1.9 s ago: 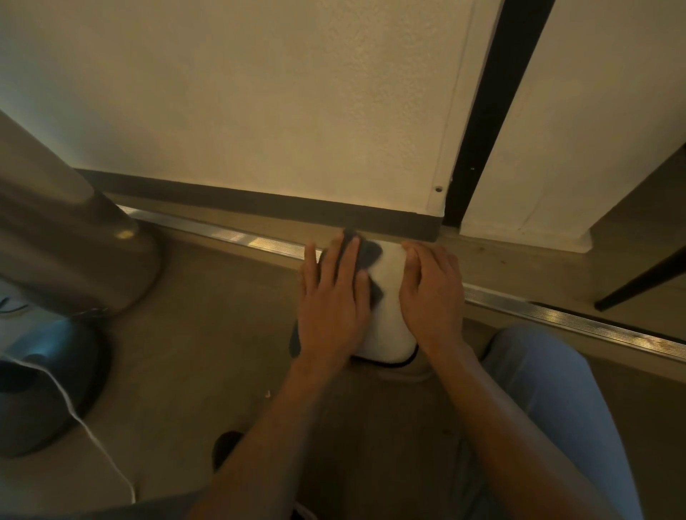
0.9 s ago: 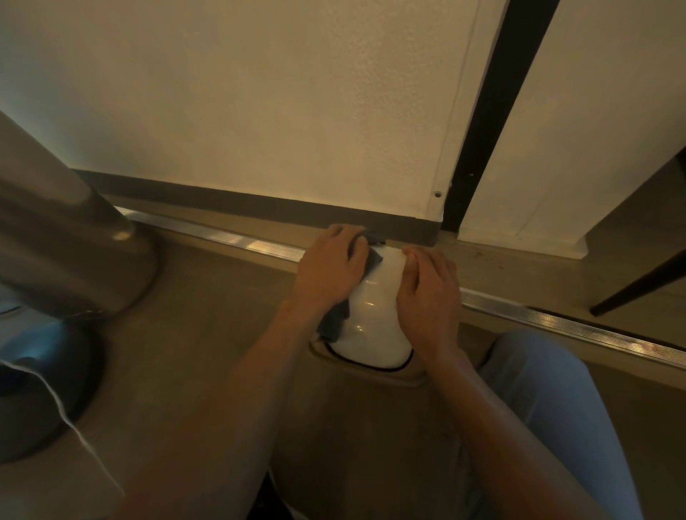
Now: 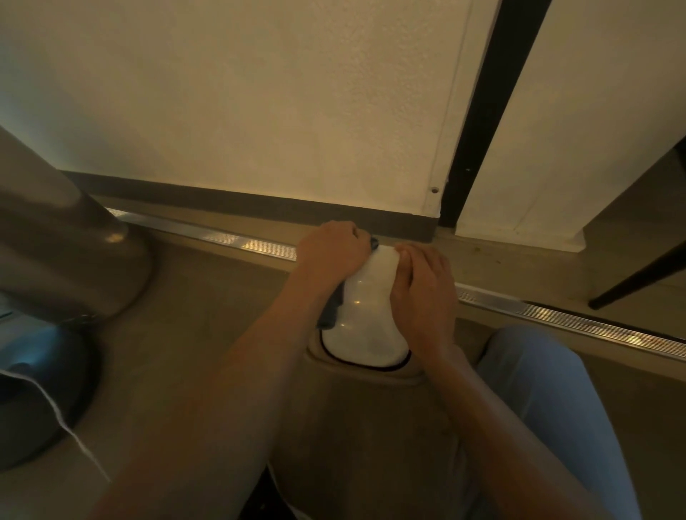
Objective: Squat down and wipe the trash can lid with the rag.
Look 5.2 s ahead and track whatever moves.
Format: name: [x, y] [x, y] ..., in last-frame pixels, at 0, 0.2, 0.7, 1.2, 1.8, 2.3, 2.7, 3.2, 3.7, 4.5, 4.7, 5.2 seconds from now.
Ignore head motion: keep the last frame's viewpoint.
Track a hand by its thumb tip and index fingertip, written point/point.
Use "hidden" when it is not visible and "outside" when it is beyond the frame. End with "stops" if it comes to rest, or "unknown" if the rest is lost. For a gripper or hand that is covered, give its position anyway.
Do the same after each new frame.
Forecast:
dark grey rag: [341, 281] [352, 269] [335, 275] [334, 296] [359, 279] [355, 275] [344, 274] [350, 307] [355, 267] [337, 284] [333, 319] [357, 313]
left hand: [361, 228]/[352, 238] [356, 249]/[356, 235] [337, 239]/[337, 233] [336, 270]/[323, 247] [373, 262]/[369, 242] [394, 254]/[389, 244] [351, 233]/[354, 240] [360, 325]/[343, 285] [356, 240]/[357, 223] [338, 236]/[353, 247] [340, 318]/[328, 300] [363, 330]/[359, 306]
right hand: [409, 257]/[401, 253] [408, 259]/[402, 254] [408, 258]/[400, 251] [414, 259]/[408, 252] [427, 258]/[421, 249] stops

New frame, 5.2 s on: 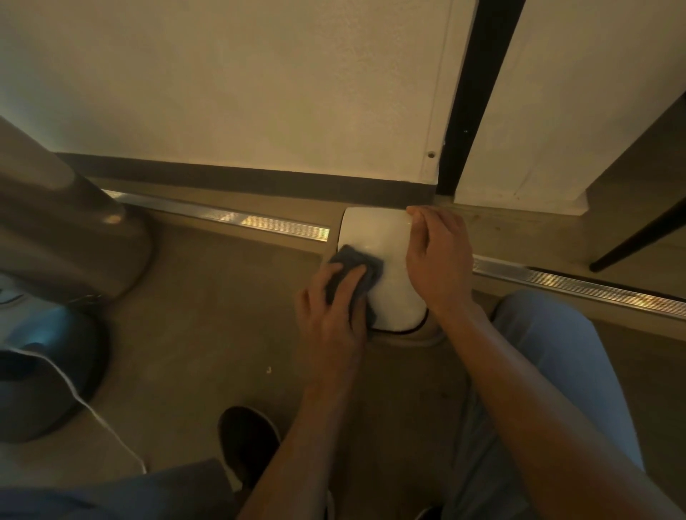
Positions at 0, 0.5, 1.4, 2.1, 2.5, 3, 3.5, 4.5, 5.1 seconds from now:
dark grey rag: [353, 279] [376, 312] [371, 263] [374, 259] [367, 262] [360, 259] [369, 252] [402, 246] [413, 236]
left hand: [359, 295]/[353, 271] [383, 330]/[389, 302] [376, 209]/[376, 199] [389, 197]/[386, 200] [371, 240]/[378, 212] [364, 230]/[373, 206] [369, 211]/[375, 194] [416, 182]/[426, 181] [356, 194]/[372, 206]
right hand: [421, 220]/[413, 212] [421, 218]/[413, 210] [423, 218]/[416, 211] [422, 217]/[417, 210] [422, 217]/[420, 212] [421, 216]/[420, 212] [440, 215]/[437, 203] [480, 214]/[482, 206] [419, 198]/[424, 199]

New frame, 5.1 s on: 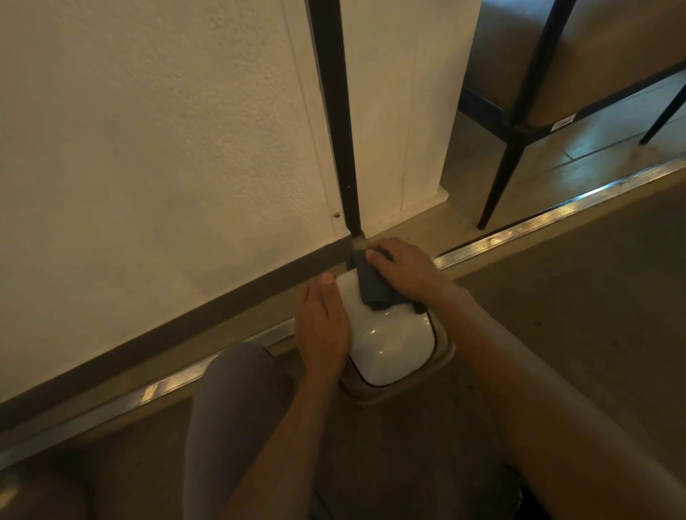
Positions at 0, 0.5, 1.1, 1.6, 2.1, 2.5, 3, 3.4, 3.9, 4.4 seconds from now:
dark grey rag: [381, 282] [377, 284] [385, 283] [403, 290] [408, 278] [409, 284] [431, 326] [426, 314] [423, 309] [404, 282]
left hand: [324, 279]/[336, 280] [337, 282]/[334, 275] [340, 281]/[337, 274] [340, 280]/[337, 275] [357, 283]/[351, 269] stops
right hand: [368, 252]/[367, 250] [370, 272]/[377, 259] [381, 252]/[379, 253] [412, 278]/[412, 258] [413, 258]/[404, 250] [417, 259]/[409, 253] [446, 310]/[436, 297] [442, 306]/[433, 291] [445, 302]/[431, 295] [417, 254]/[408, 253]

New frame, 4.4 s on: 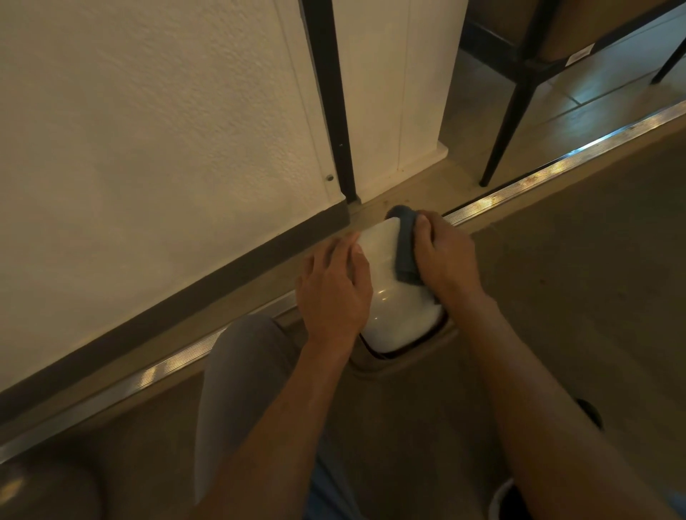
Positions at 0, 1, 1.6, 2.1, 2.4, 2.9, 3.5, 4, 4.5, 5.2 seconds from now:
dark grey rag: [408, 246] [383, 242] [387, 268] [386, 271] [375, 267] [354, 254] [358, 247] [346, 257] [353, 323] [353, 321]
left hand: [355, 250]/[350, 234] [348, 249]/[347, 238] [332, 233]/[327, 212] [390, 230]/[380, 221] [349, 231]/[353, 218] [360, 217]/[369, 223] [366, 209]/[379, 217] [350, 217]/[360, 224] [356, 320]/[314, 290] [349, 311]/[309, 290]
right hand: [422, 214]/[411, 215] [382, 210]/[380, 211] [415, 237]/[398, 212] [410, 223]/[414, 196] [400, 227]/[389, 220] [395, 236]/[394, 219] [395, 235]/[394, 219] [393, 234]/[392, 219] [389, 236]/[388, 222] [378, 236]/[378, 232]

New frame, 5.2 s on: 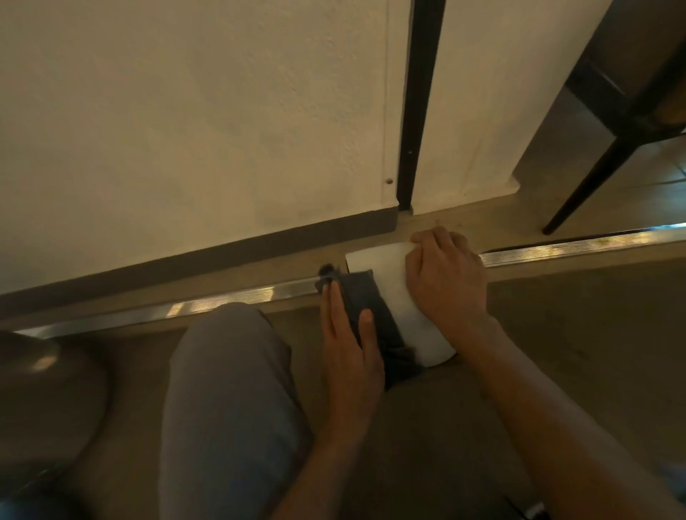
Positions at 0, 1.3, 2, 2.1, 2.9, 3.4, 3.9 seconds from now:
dark grey rag: [367, 322] [385, 363] [351, 355] [354, 361] [348, 297] [356, 281] [350, 282]
left hand: [366, 310]/[335, 279] [418, 368]/[373, 359] [359, 358]/[315, 345] [374, 364]/[320, 357] [338, 273]/[329, 253] [355, 270]/[339, 251] [343, 245]/[340, 242]
right hand: [418, 249]/[420, 246] [390, 266]/[396, 246] [387, 269]/[391, 247] [385, 271]/[390, 250] [389, 265]/[389, 248] [395, 262]/[392, 254] [392, 261]/[391, 253]

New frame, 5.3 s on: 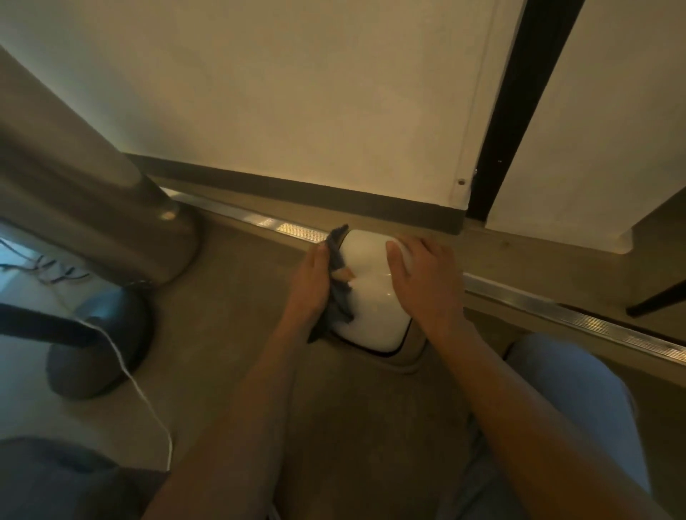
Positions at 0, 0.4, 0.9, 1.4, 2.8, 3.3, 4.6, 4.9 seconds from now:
dark grey rag: [336, 286] [336, 297] [334, 280] [330, 272] [328, 269] [322, 269] [344, 365] [364, 376]
left hand: [327, 241]/[342, 251] [319, 271]/[334, 272] [324, 242]/[340, 255] [337, 233]/[349, 250] [336, 242]/[348, 238] [334, 241]/[350, 235] [354, 369]/[355, 351] [387, 377]/[387, 354]
right hand: [393, 245]/[397, 243] [394, 243]/[397, 243] [400, 246]/[402, 258] [384, 242]/[397, 240] [376, 244]/[398, 238] stops

